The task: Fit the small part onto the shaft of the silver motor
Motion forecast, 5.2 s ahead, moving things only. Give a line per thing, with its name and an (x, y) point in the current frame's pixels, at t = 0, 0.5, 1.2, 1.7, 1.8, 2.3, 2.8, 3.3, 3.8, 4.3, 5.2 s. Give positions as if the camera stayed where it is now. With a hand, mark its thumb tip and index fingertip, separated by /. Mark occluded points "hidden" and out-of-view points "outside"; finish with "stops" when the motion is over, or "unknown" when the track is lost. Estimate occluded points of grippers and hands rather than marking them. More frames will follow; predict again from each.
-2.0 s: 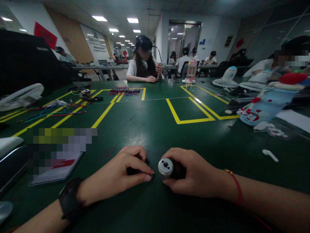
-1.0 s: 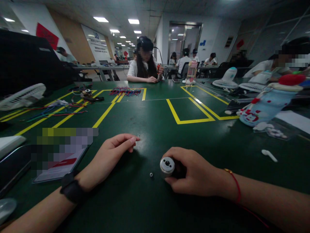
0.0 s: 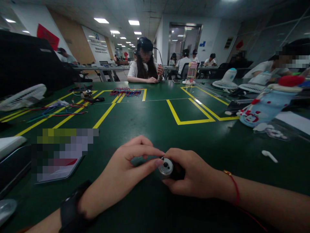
small metal pinion gear: (163, 159) (166, 164) (166, 164) (166, 164) (166, 164) (154, 170) (152, 175) (152, 175) (152, 175) (167, 162) (167, 164)
left hand: (160, 160)/(165, 158) (154, 155)/(158, 147) (137, 141)/(139, 138) (156, 160)/(160, 143) (162, 168)/(169, 156) (151, 171)/(156, 170) (140, 143)/(143, 144) (134, 139)/(136, 135) (148, 183)/(152, 172) (164, 163)/(169, 162) (138, 140)/(139, 138)

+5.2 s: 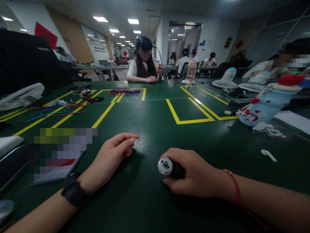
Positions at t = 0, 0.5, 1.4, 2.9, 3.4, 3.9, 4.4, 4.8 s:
small metal pinion gear: (166, 164) (166, 164) (153, 173) (155, 171) (163, 160) (166, 164) stops
left hand: (137, 139)/(138, 137) (140, 144)/(142, 141) (150, 174)/(154, 176) (154, 171)/(157, 172) (162, 162)/(169, 158) (150, 150)/(154, 143) (136, 138)/(138, 137) (138, 141)/(140, 141)

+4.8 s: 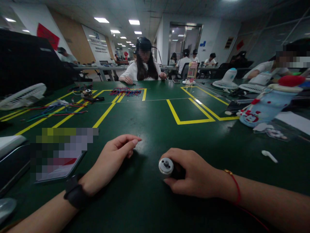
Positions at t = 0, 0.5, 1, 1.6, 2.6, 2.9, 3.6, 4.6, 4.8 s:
small metal pinion gear: (167, 164) (167, 164) (160, 156) (153, 176) (153, 176) (157, 163) (165, 163) stops
left hand: (138, 141)/(140, 140) (145, 149)/(149, 146) (155, 156)/(162, 154) (153, 180)/(159, 176) (150, 173)/(153, 161) (153, 165)/(158, 165) (152, 152)/(157, 146) (157, 162)/(166, 155) (160, 161)/(170, 161)

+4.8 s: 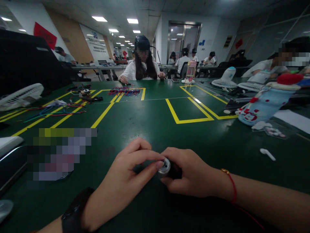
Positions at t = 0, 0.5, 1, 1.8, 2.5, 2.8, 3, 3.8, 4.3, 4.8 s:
small metal pinion gear: (164, 161) (151, 175) (152, 176) (152, 176) (164, 162) (163, 163) (163, 163) (163, 163) (151, 168) (152, 176)
left hand: (158, 161)/(168, 161) (151, 174)/(153, 177) (138, 143)/(142, 145) (148, 169)/(149, 165) (162, 163)/(171, 159) (150, 151)/(155, 148) (136, 138)/(140, 139) (147, 152)/(152, 146) (151, 166)/(155, 168) (150, 163)/(154, 166)

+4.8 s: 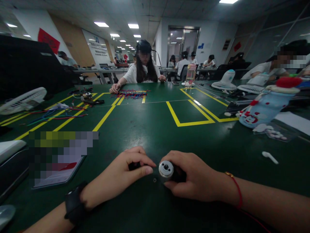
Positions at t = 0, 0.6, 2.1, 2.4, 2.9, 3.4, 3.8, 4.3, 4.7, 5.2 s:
small metal pinion gear: (155, 180) (155, 180) (155, 180) (155, 180) (160, 160) (155, 181) (155, 181) (155, 181) (161, 160) (163, 163)
left hand: (153, 167)/(156, 170) (143, 148)/(143, 150) (138, 141)/(141, 142) (144, 147)/(146, 147) (154, 159)/(160, 161) (154, 179)/(158, 178) (141, 145)/(142, 151) (149, 188)/(155, 173) (158, 162)/(164, 159) (164, 171)/(173, 170)

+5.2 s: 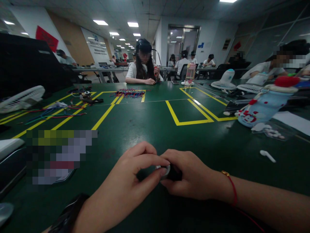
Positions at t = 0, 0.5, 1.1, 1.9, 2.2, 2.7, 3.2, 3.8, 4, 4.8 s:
small metal pinion gear: (162, 161) (164, 164) (163, 166) (163, 166) (163, 161) (153, 178) (151, 179) (151, 179) (151, 179) (163, 162)
left hand: (162, 169)/(171, 168) (159, 164)/(170, 164) (140, 142)/(143, 140) (146, 148)/(150, 144) (157, 161)/(164, 164) (152, 178)/(152, 181) (136, 142)/(138, 146) (137, 144)/(141, 137) (151, 184)/(153, 177) (159, 162)/(164, 162)

